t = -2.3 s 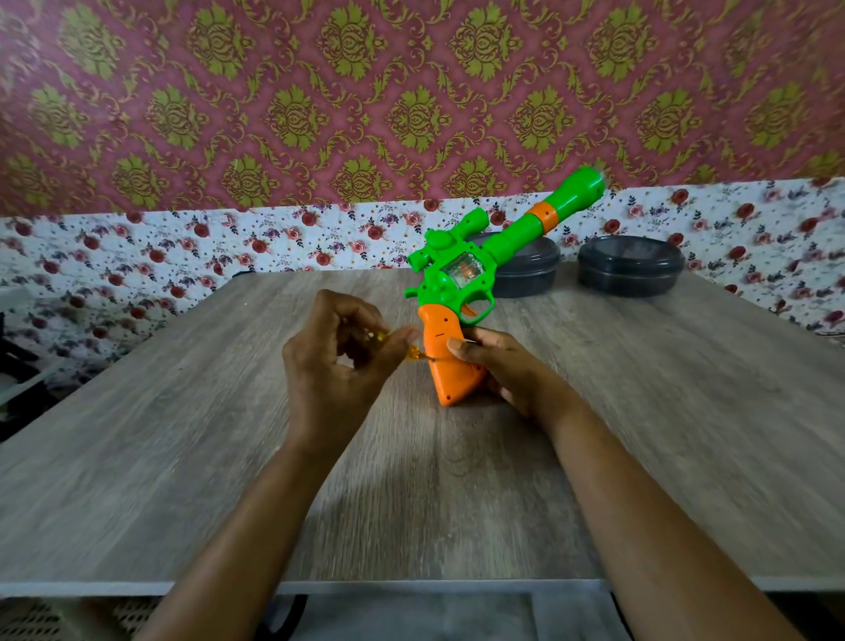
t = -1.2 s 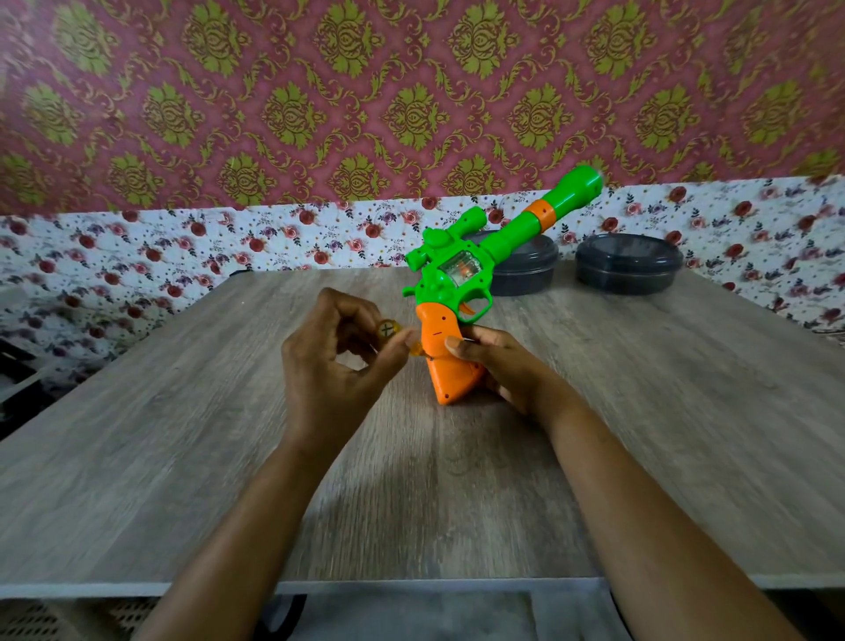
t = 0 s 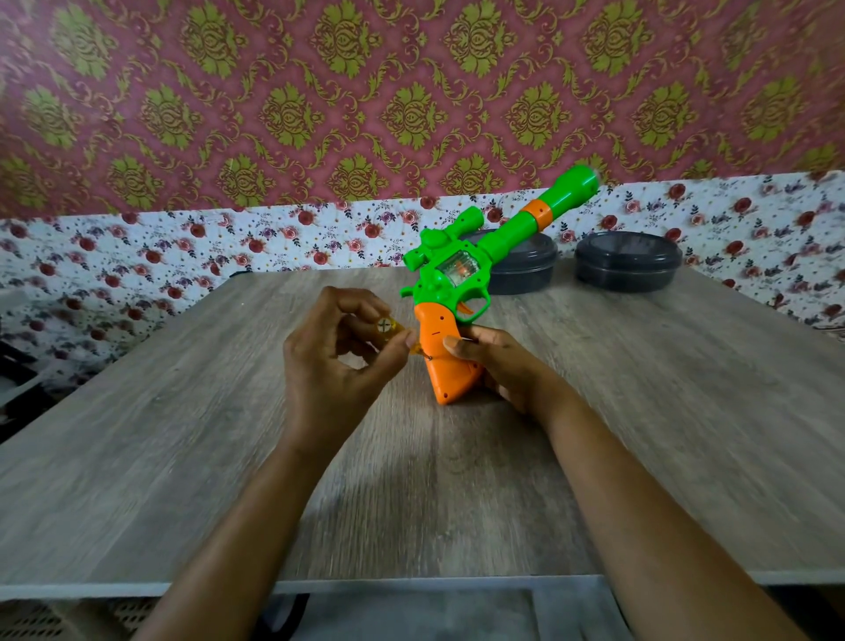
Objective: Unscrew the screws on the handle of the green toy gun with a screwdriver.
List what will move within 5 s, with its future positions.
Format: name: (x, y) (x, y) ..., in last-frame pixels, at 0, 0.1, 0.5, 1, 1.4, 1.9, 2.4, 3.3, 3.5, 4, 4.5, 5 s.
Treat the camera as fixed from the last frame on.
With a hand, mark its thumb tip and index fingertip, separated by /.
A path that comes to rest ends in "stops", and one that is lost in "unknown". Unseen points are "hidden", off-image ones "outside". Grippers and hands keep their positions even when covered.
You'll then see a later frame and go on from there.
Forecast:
green and orange toy gun: (469, 267) (468, 267) (469, 268) (469, 268) (470, 269) (470, 269) (469, 268) (469, 268) (467, 268) (417, 226) (245, 234) (213, 274)
yellow screwdriver: (401, 337) (401, 335) (405, 329) (406, 337) (406, 329) (406, 336) (403, 333) (402, 335) (365, 327) (344, 380) (332, 368) (329, 369)
orange battery cover: (445, 358) (445, 358) (445, 359) (445, 358) (447, 360) (446, 359) (445, 359) (446, 359) (445, 360) (408, 339) hidden hidden
left hand: (413, 327)/(381, 311) (414, 327)/(379, 308) (383, 320)/(398, 278) (408, 324)/(378, 304) (384, 315)/(389, 277) (406, 315)/(402, 289) (416, 325)/(390, 310) (419, 334)/(388, 315) (345, 287)/(329, 294) (361, 340)/(382, 350) (352, 334)/(363, 327) (357, 341)/(359, 327)
right hand: (443, 340)/(432, 326) (443, 339)/(432, 325) (442, 340)/(432, 328) (441, 341)/(431, 327) (442, 341)/(431, 328) (443, 340)/(431, 327) (442, 341)/(431, 327) (442, 340)/(432, 329) (437, 341)/(431, 329) (403, 333)/(405, 308) (348, 324)/(335, 283) (345, 327)/(319, 284)

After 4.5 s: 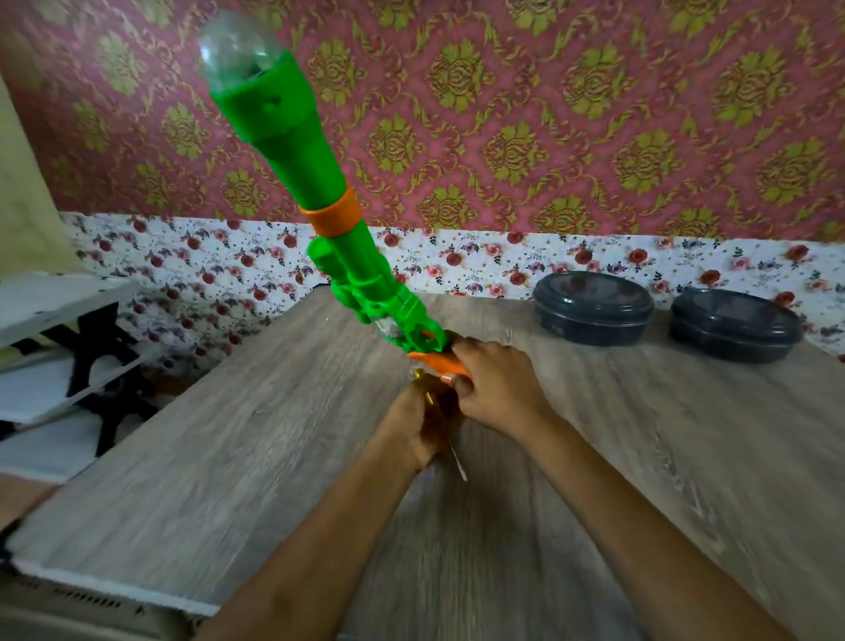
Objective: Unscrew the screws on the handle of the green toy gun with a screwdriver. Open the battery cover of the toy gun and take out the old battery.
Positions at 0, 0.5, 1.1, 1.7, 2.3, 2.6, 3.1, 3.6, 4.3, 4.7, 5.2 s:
green and orange toy gun: (363, 271) (330, 308) (503, 281) (545, 303) (546, 305) (548, 307) (543, 307) (541, 306) (559, 312) (557, 310) (568, 310)
yellow screwdriver: (440, 420) (437, 420) (407, 364) (391, 345) (379, 302) (351, 317) (343, 343) (336, 365) stops
orange battery cover: hidden hidden (502, 393) (523, 376) (534, 388) (533, 392) (520, 384) (525, 388) (533, 395) (516, 399) (448, 366)
left hand: (447, 377)/(463, 375) (451, 386)/(457, 373) (406, 383)/(393, 371) (382, 351)/(386, 353) (387, 303)/(393, 291) (355, 324)/(361, 305) (348, 370)/(333, 350) (336, 372)/(324, 369) (494, 395)/(493, 371) (490, 397)/(490, 377) (410, 358)/(412, 346)
right hand: (449, 370)/(438, 326) (446, 373)/(425, 327) (488, 382)/(488, 377) (502, 376)/(500, 361) (504, 375)/(503, 360) (505, 377)/(504, 362) (503, 374)/(502, 359) (502, 374)/(501, 358) (498, 384)/(495, 366) (492, 382)/(497, 366) (518, 368)/(517, 365)

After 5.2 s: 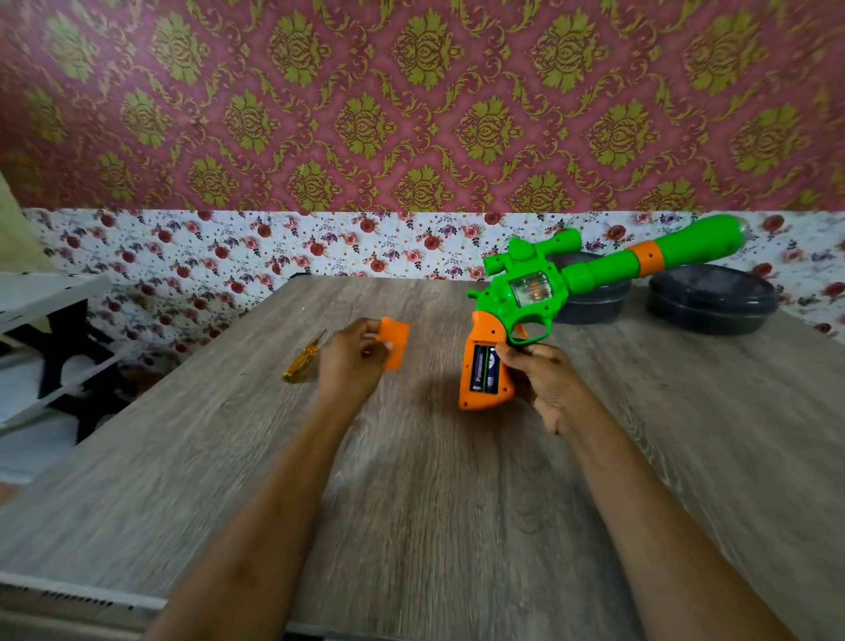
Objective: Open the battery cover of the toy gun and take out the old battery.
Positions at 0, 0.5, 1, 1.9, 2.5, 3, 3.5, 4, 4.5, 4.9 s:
yellow screwdriver: (304, 358) (304, 358) (300, 351) (456, 331) (460, 339) (467, 345) (434, 337) (446, 334) (456, 335) (455, 334)
orange battery cover: (392, 344) (390, 365) (378, 364) stops
left hand: (381, 343)/(383, 331) (366, 362)/(379, 344) (303, 368)/(301, 362) (459, 332)/(443, 308) (455, 339)/(451, 315) (465, 345)/(462, 323) (403, 318)/(401, 313) (428, 316)/(420, 287) (450, 326)/(442, 297) (444, 318)/(438, 307)

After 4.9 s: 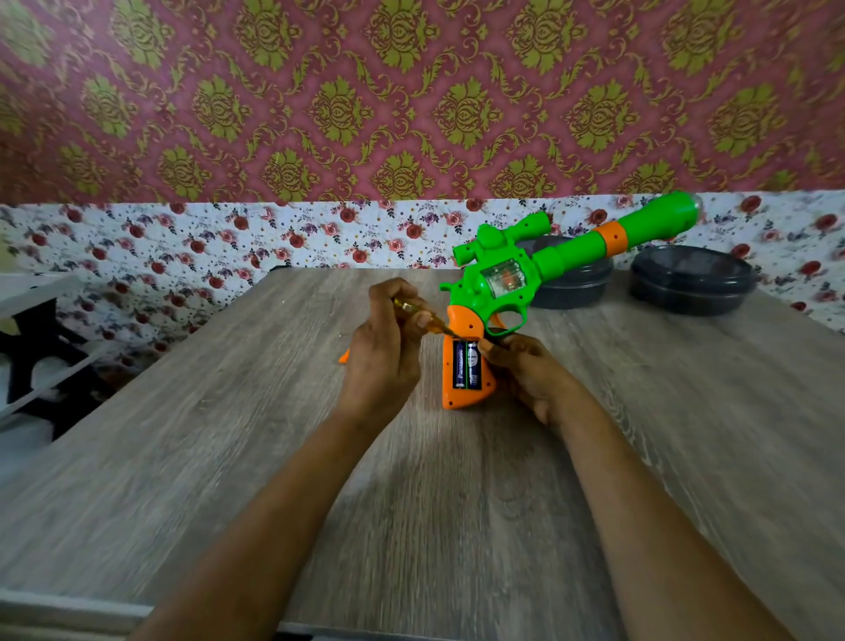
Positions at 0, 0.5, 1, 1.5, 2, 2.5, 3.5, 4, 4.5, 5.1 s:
green and orange toy gun: (514, 275) (505, 278) (507, 286) (502, 286) (503, 276) (494, 270) (513, 275) (522, 275) (522, 278) (536, 280)
yellow screwdriver: (430, 320) (431, 325) (404, 338) (403, 344) (398, 329) (400, 321) (386, 374) (401, 303) (436, 338) (489, 389)
dark blue AA battery: (474, 365) (469, 365) (467, 367) (466, 363) (465, 350) (459, 358) (411, 368) stops
dark blue AA battery: (459, 365) (456, 366) (454, 367) (451, 364) (452, 358) (448, 363) (462, 361) (468, 358) (468, 359) (477, 347)
left hand: (422, 305)/(415, 293) (429, 315)/(428, 310) (378, 323)/(373, 323) (373, 327)/(376, 326) (366, 317)/(365, 319) (430, 318)/(421, 314) (411, 365)/(396, 359) (416, 306)/(415, 265) (437, 319)/(426, 282) (497, 398)/(498, 377)
right hand: (473, 345)/(464, 336) (470, 344)/(463, 340) (465, 345)/(458, 345) (465, 345)/(456, 343) (465, 336)/(460, 330) (460, 338)/(451, 328) (476, 338)/(466, 330) (480, 335)/(479, 333) (480, 338)/(477, 342) (491, 337)/(483, 336)

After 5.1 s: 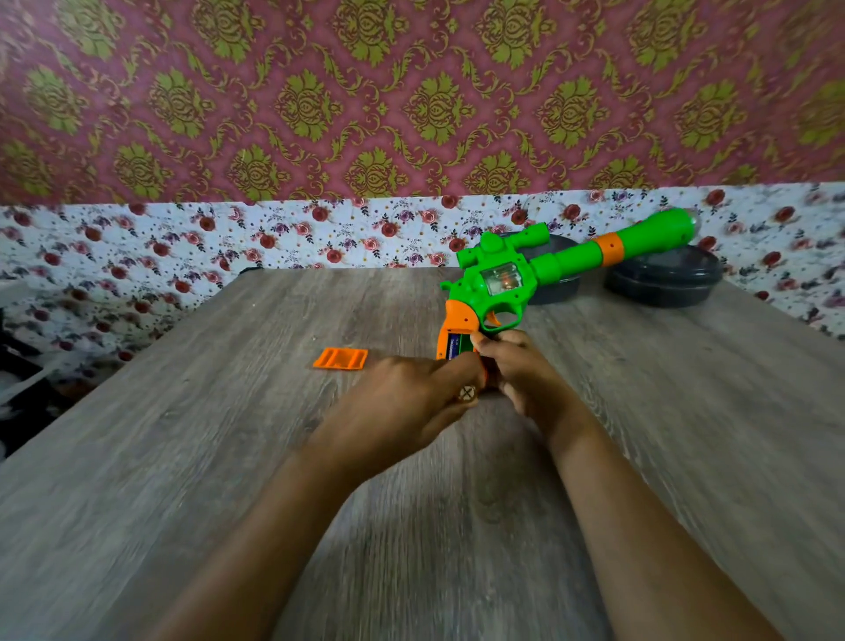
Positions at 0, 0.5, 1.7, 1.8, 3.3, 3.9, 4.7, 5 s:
green and orange toy gun: (512, 276) (525, 288) (480, 268) (479, 269) (495, 250) (494, 254) (503, 258) (491, 258)
yellow screwdriver: (466, 390) (415, 347) (397, 367) (399, 374) (362, 316) (401, 327) stops
dark blue AA battery: (454, 346) (461, 348) (425, 352) (428, 355) (401, 378) stops
left hand: (475, 399)/(475, 378) (450, 354)/(415, 334) (441, 366)/(400, 379) (436, 368)/(398, 387) (384, 305)/(384, 276) (415, 329)/(404, 311) (409, 325)/(394, 310) (412, 331)/(402, 314)
right hand: (469, 336)/(461, 335) (474, 333)/(466, 325) (437, 330)/(429, 327) (438, 333)/(429, 332) (457, 328)/(448, 307) (458, 329)/(447, 327) stops

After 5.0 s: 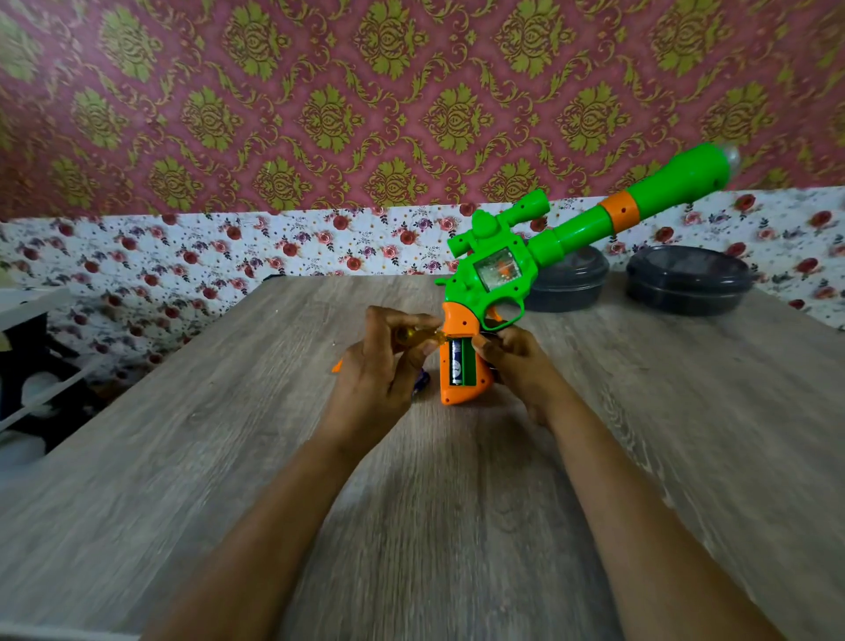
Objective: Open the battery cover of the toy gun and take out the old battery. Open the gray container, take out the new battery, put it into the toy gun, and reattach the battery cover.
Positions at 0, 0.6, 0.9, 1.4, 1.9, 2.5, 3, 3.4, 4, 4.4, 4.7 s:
green and orange toy gun: (508, 266) (499, 248) (428, 243) (303, 310) (431, 239) (511, 266) (504, 274) (501, 279) (497, 287) (471, 301) (485, 361)
yellow screwdriver: (421, 336) (349, 331) (401, 419) (392, 410) (399, 410) (356, 373) (344, 330) (276, 311) (278, 358) (267, 376) (267, 376)
dark blue AA battery: (456, 362) (450, 353) (445, 355) (438, 357) (429, 359) (384, 360) (382, 377) (382, 377) (382, 377) hidden hidden
left hand: (429, 338)/(419, 321) (359, 323)/(357, 326) (414, 366)/(431, 368) (419, 348)/(431, 332) (420, 352)/(430, 349) (380, 361)/(367, 359) (350, 329)/(354, 317) (273, 315)/(266, 309) (280, 361)/(270, 352) (414, 352)/(408, 338) (420, 407)/(427, 402)
right hand: (471, 339)/(464, 340) (460, 328)/(454, 309) (437, 345)/(442, 317) (424, 366)/(399, 322) (442, 333)/(447, 320) (469, 335)/(464, 333) (465, 339)/(456, 335) (461, 341)/(456, 340) (459, 344)/(454, 346) (433, 369)/(423, 368) (439, 431)/(441, 431)

